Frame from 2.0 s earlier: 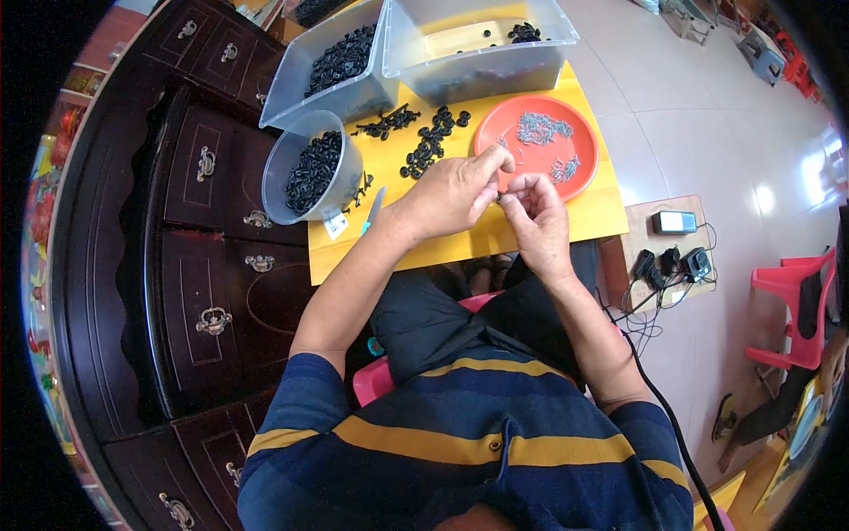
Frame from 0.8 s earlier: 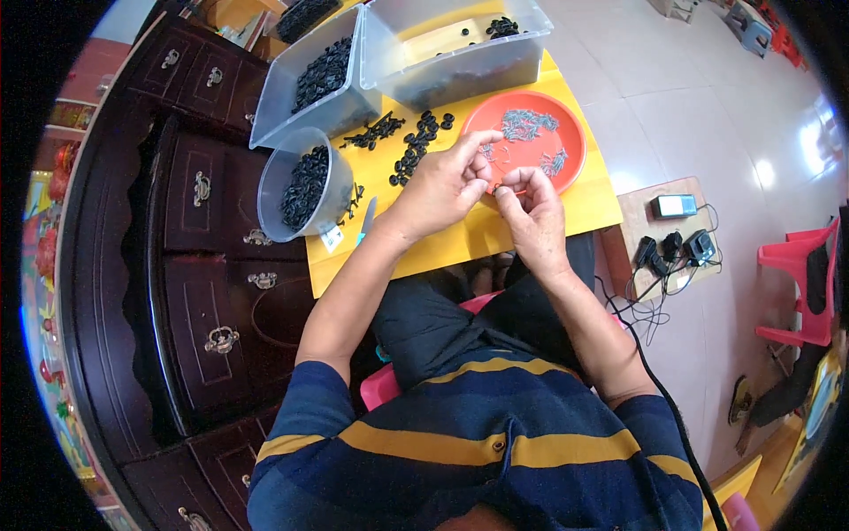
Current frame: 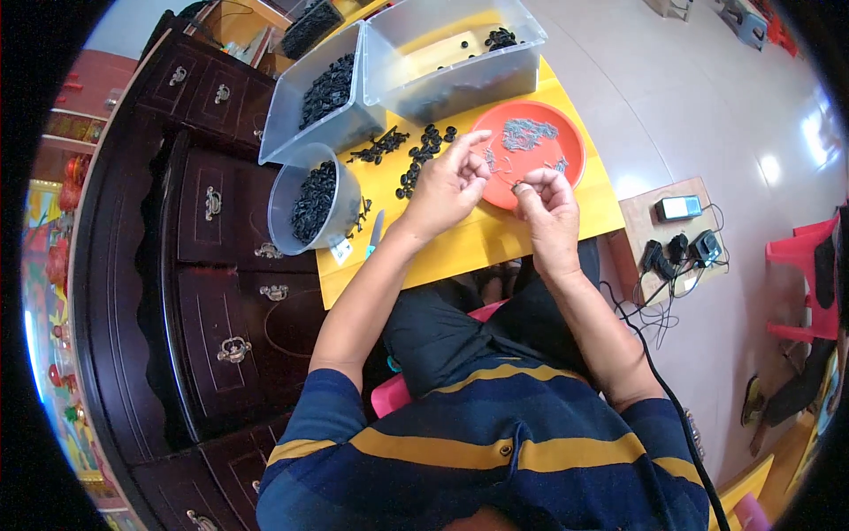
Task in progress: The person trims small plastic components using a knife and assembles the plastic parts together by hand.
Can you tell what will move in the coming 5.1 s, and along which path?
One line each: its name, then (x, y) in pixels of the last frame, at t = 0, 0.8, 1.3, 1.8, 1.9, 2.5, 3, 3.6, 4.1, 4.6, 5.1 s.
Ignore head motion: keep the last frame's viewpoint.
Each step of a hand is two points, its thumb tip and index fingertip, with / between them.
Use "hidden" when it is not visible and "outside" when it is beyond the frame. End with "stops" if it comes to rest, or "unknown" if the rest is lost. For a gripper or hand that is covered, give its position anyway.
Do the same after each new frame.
small black plastic base piece: (516, 187) (530, 184) (524, 186) (501, 201) (501, 200) (505, 199) (499, 201) (498, 203) (509, 196) (517, 191) (504, 199)
small black plastic oval cap: hidden (428, 188) (438, 184) (472, 194) (475, 197) (490, 203) (476, 195) (479, 197) (484, 203) (476, 198) (468, 193)
left hand: (484, 178)/(487, 137) (418, 190)/(421, 184) (431, 185)/(436, 181) (468, 195)/(473, 187) (471, 198)/(477, 185) (491, 214)/(494, 192) (476, 206)/(480, 185) (480, 206)/(485, 185) (484, 208)/(485, 194) (528, 247)/(526, 238) (471, 203)/(473, 183)
right hand: (520, 186)/(526, 179) (535, 181)/(542, 175) (528, 183)/(535, 177) (507, 198)/(510, 191) (506, 198)/(510, 191) (512, 194)/(513, 188) (503, 201)/(505, 192) (501, 203)/(504, 193) (511, 195)/(516, 187) (522, 189)/(527, 183) (507, 198)/(511, 189)

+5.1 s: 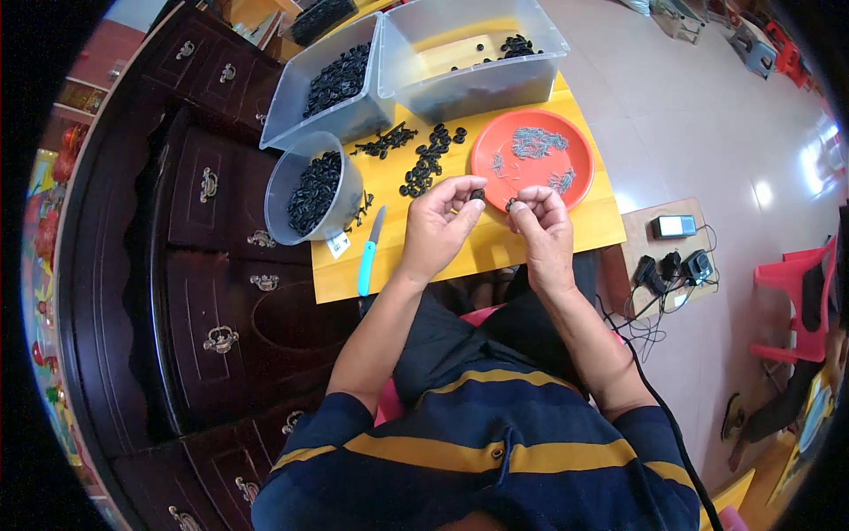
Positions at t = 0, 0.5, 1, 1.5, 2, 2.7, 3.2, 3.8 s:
small black plastic base piece: (512, 204) (503, 209) (496, 211) (495, 209) (496, 209) (496, 209) (498, 208) (420, 195)
small black plastic oval cap: (478, 195) (488, 206) (490, 209) (494, 208) (493, 209) (494, 209) (497, 208) (420, 195)
left hand: (479, 205)/(483, 185) (489, 215)/(491, 193) (488, 218)/(496, 200) (498, 231)/(505, 193) (498, 221)/(502, 197) (496, 219)/(500, 201) (499, 217)/(502, 198) (407, 193)/(414, 186)
right hand: (515, 203)/(520, 195) (507, 210)/(511, 199) (501, 211)/(501, 202) (502, 209)/(495, 210) (509, 206)/(500, 208) (510, 207)/(502, 212) (511, 205)/(502, 210) (478, 238)/(476, 243)

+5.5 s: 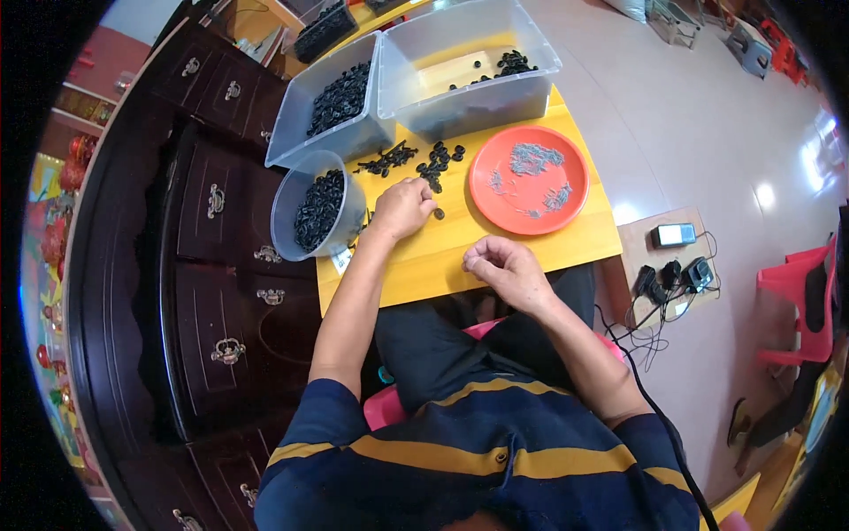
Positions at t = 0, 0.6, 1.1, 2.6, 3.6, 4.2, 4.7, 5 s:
small black plastic base piece: hidden (466, 226) hidden (494, 233) (486, 240) (486, 239) (496, 230) (494, 231)
left hand: (432, 204)/(425, 202) (461, 224)/(460, 222) (489, 209)/(484, 204) (472, 231)/(480, 225) (473, 235)/(472, 210) (468, 238)/(467, 207) (442, 225)/(440, 208) (442, 223)/(437, 217)
right hand: (471, 262)/(470, 262) (476, 245)/(477, 241) (469, 266)/(474, 265) (496, 231)/(494, 227) (489, 243)/(490, 232) (488, 241)/(490, 232) (499, 230)/(501, 222) (497, 232)/(500, 224)

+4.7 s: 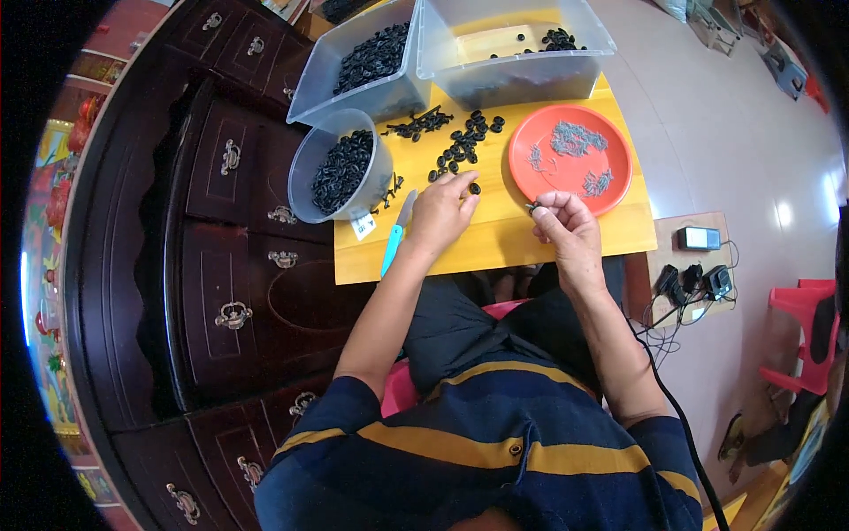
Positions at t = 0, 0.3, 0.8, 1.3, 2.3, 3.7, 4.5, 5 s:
small black plastic oval cap: (475, 189) (472, 191) (489, 201) (503, 206) (514, 214) (528, 211) (528, 215) (532, 209)
left hand: (473, 198)/(471, 180) (472, 195)/(467, 189) (492, 206)/(494, 195) (507, 218)/(508, 195) (514, 224)/(523, 205) (531, 219)/(533, 203) stops

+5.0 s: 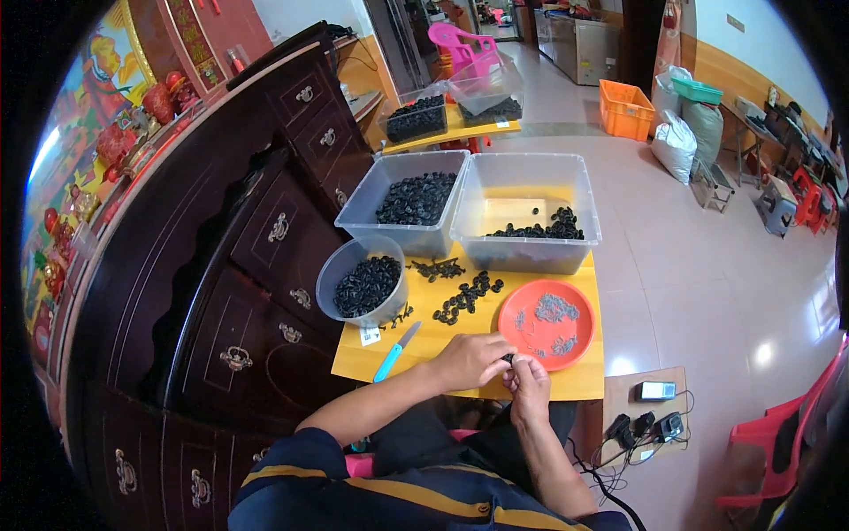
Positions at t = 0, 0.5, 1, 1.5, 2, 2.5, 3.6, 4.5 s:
left hand: (508, 364)/(512, 352) (509, 364)/(513, 349) (500, 367)/(507, 353) (505, 366)/(509, 354) (496, 361)/(502, 351) (409, 218)/(415, 208) (472, 326)/(472, 317) (471, 343)/(476, 327)
right hand: (519, 356)/(511, 361) (519, 352)/(511, 357) (510, 354)/(504, 360) (515, 355)/(507, 363) (510, 358)/(503, 362) (493, 367)/(490, 368) stops

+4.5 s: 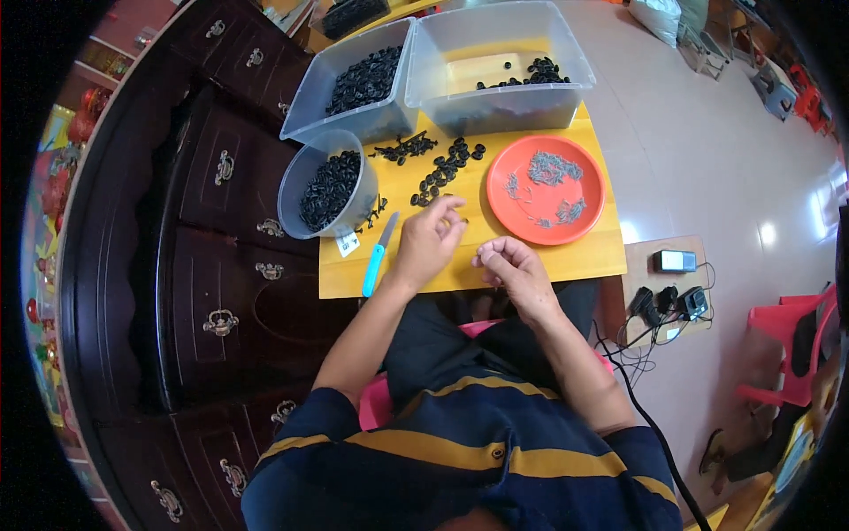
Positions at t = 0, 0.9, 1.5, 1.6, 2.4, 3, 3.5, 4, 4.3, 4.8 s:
small black plastic base piece: (464, 220) hidden hidden hidden (503, 238) (494, 242) (492, 244) (491, 245) (490, 248) (496, 242)
left hand: (459, 226)/(460, 205) (512, 192)/(511, 188) (517, 188)/(514, 181) (514, 183)/(511, 176) (480, 234)/(485, 227) (483, 241)/(486, 216) (481, 241)/(485, 216) (479, 242)/(484, 219) (480, 247)/(484, 223) (430, 210)/(428, 198)
right hand: (486, 250)/(482, 255) (479, 259)/(473, 254) (476, 264)/(473, 259) (478, 260)/(475, 254) (506, 236)/(506, 230) (499, 243)/(497, 234) (497, 244)/(495, 237) (495, 246)/(495, 238) (494, 249)/(492, 241) (500, 243)/(499, 234)

